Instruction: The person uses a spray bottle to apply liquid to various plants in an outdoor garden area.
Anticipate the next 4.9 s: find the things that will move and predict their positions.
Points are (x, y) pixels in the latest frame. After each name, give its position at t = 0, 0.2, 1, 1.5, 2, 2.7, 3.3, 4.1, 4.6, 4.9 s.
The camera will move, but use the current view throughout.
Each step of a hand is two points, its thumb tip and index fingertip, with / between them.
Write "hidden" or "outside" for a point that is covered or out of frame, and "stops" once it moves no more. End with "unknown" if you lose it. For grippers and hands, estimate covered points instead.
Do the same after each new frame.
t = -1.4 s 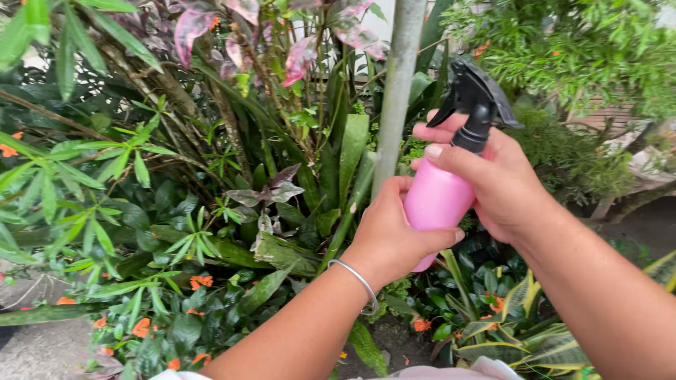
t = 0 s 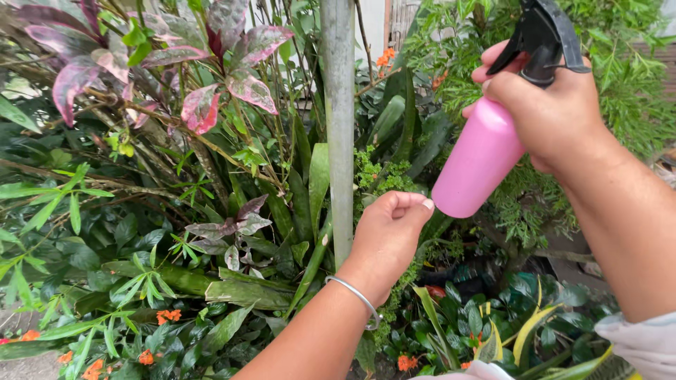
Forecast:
pink spray bottle with black trigger: (494, 129) (486, 117) (491, 32) (499, 55) (504, 80) (566, 160) (632, 122) (632, 122) (583, 178) (585, 212)
left hand: (430, 206)/(427, 206) (435, 202)/(433, 200) (434, 190)/(432, 190) (436, 193)/(435, 191) (443, 199)/(441, 201) (458, 205)/(455, 208) (479, 203)/(476, 205) (518, 195)/(513, 199) (538, 189)/(530, 193) (556, 189)/(544, 189)
right hand: (491, 87)/(491, 58) (479, 72)/(484, 54) outside outside (499, 17)/(503, 0) (574, 109)/(580, 98) (666, 74)/outside (658, 75)/(671, 64) (603, 121)/(605, 118) (607, 162)/(604, 163)

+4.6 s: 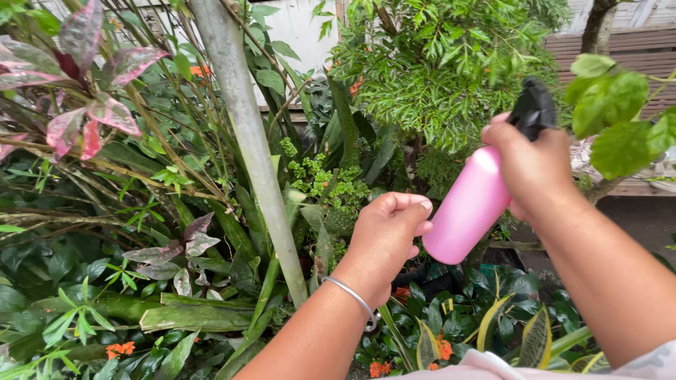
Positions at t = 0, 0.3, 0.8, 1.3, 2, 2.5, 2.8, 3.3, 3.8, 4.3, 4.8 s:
pink spray bottle with black trigger: (484, 185) (497, 216) (491, 256) (467, 232) (432, 246) (440, 292) (457, 294) (460, 282) (439, 274) (418, 264) (405, 256)
left hand: (429, 204)/(429, 206) (446, 202)/(442, 201) (477, 214)/(471, 210) (491, 209)/(431, 177) (460, 190)/(442, 201) (480, 243)/(466, 248) (502, 247)/(489, 245) (505, 220)/(489, 227) (479, 213)/(467, 223) (451, 203)/(443, 207) (428, 190)/(419, 200)
right hand: (491, 128)/(494, 124) (508, 166)/(508, 166) (507, 204)/(520, 210) (433, 211)/(462, 148) (453, 274)/(443, 240) (533, 268)/(524, 252) (552, 278)/(543, 259) (579, 270)/(578, 258) (560, 266)/(560, 255) (527, 263)/(528, 252) (512, 260)/(514, 249)

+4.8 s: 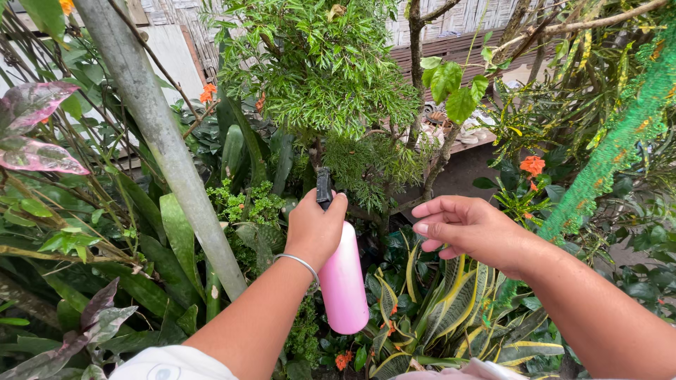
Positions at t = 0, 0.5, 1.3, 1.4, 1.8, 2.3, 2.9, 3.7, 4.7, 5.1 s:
pink spray bottle with black trigger: (338, 259) (338, 253) (340, 244) (341, 240) (365, 232) (355, 219) (334, 226) (351, 160) (361, 161) (364, 188)
left hand: (340, 194)/(333, 206) (337, 190)/(331, 202) (336, 183)/(332, 189) (341, 178)/(332, 178) (370, 152)/(361, 160) (368, 133)/(351, 137) (363, 156)/(335, 146) (286, 208)/(278, 196) (285, 208)/(284, 204) (293, 212)/(294, 206)
right hand: (420, 227)/(416, 220) (419, 229)/(415, 221) (413, 221)/(404, 210) (405, 218)/(396, 208) (383, 213)/(383, 164) (341, 201)/(345, 164) (313, 196)/(312, 186) (343, 116)/(344, 110) (359, 114)/(362, 118) (362, 145)/(366, 148)

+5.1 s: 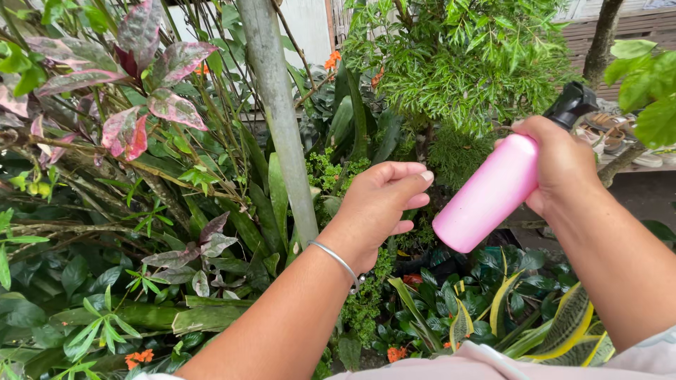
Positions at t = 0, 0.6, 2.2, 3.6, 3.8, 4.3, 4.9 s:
pink spray bottle with black trigger: (505, 174) (451, 167) hidden (414, 137) (409, 194) (388, 185) (443, 33)
left hand: (427, 177)/(426, 174) (413, 184)/(413, 182) (366, 179)/(369, 174) (359, 184)/(363, 180) (374, 192)/(375, 188) (411, 244)/(386, 184) (398, 200)/(366, 169)
right hand: (519, 124)/(521, 129) (435, 128)/(431, 112) unknown

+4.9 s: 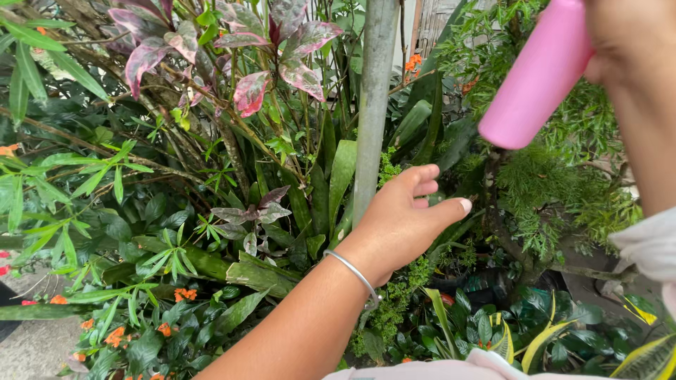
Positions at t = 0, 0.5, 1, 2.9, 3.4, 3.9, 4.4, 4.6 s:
pink spray bottle with black trigger: (549, 47) (566, 28) hidden (529, 9) (547, 37) (563, 39) (601, 32) (599, 29)
left hand: (465, 206)/(432, 170) (457, 201)/(437, 179) (448, 196)/(432, 181) (407, 177)/(398, 170) (409, 180)/(401, 173) stops
right hand: (542, 5)/outside outside unknown

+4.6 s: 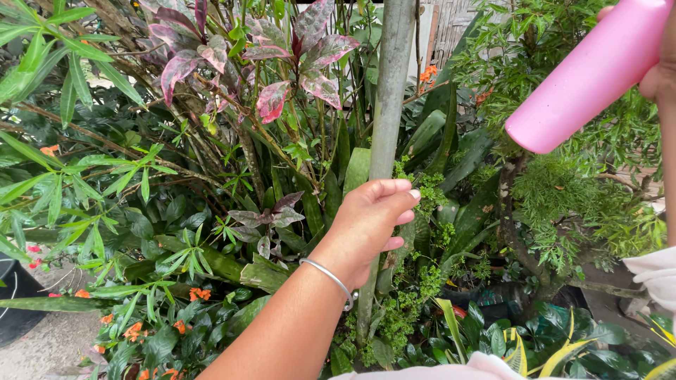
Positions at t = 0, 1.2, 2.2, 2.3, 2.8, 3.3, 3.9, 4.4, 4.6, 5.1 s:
pink spray bottle with black trigger: (610, 55) (645, 134) (622, 150) (615, 154) (529, 198) (507, 234) (583, 175) (565, 177) (565, 177) (537, 164)
left hand: (416, 195)/(413, 189) (454, 226)/(455, 222) (473, 215)/(471, 210) (474, 213)/(473, 208) (560, 246)/(529, 168) (521, 256)/(480, 194) (570, 198)/(529, 164) (649, 143)/(582, 106) (608, 96)/(559, 99) (584, 81)/(538, 90)
right hand: (622, 11)/(621, 17) outside (641, 94)/(660, 77) (628, 102)/(642, 87) (523, 154)/(531, 137) (502, 202)/(513, 188) (578, 142)/(587, 131) (546, 156)/(569, 116) (548, 178)/(577, 107) (510, 201)/(510, 145)

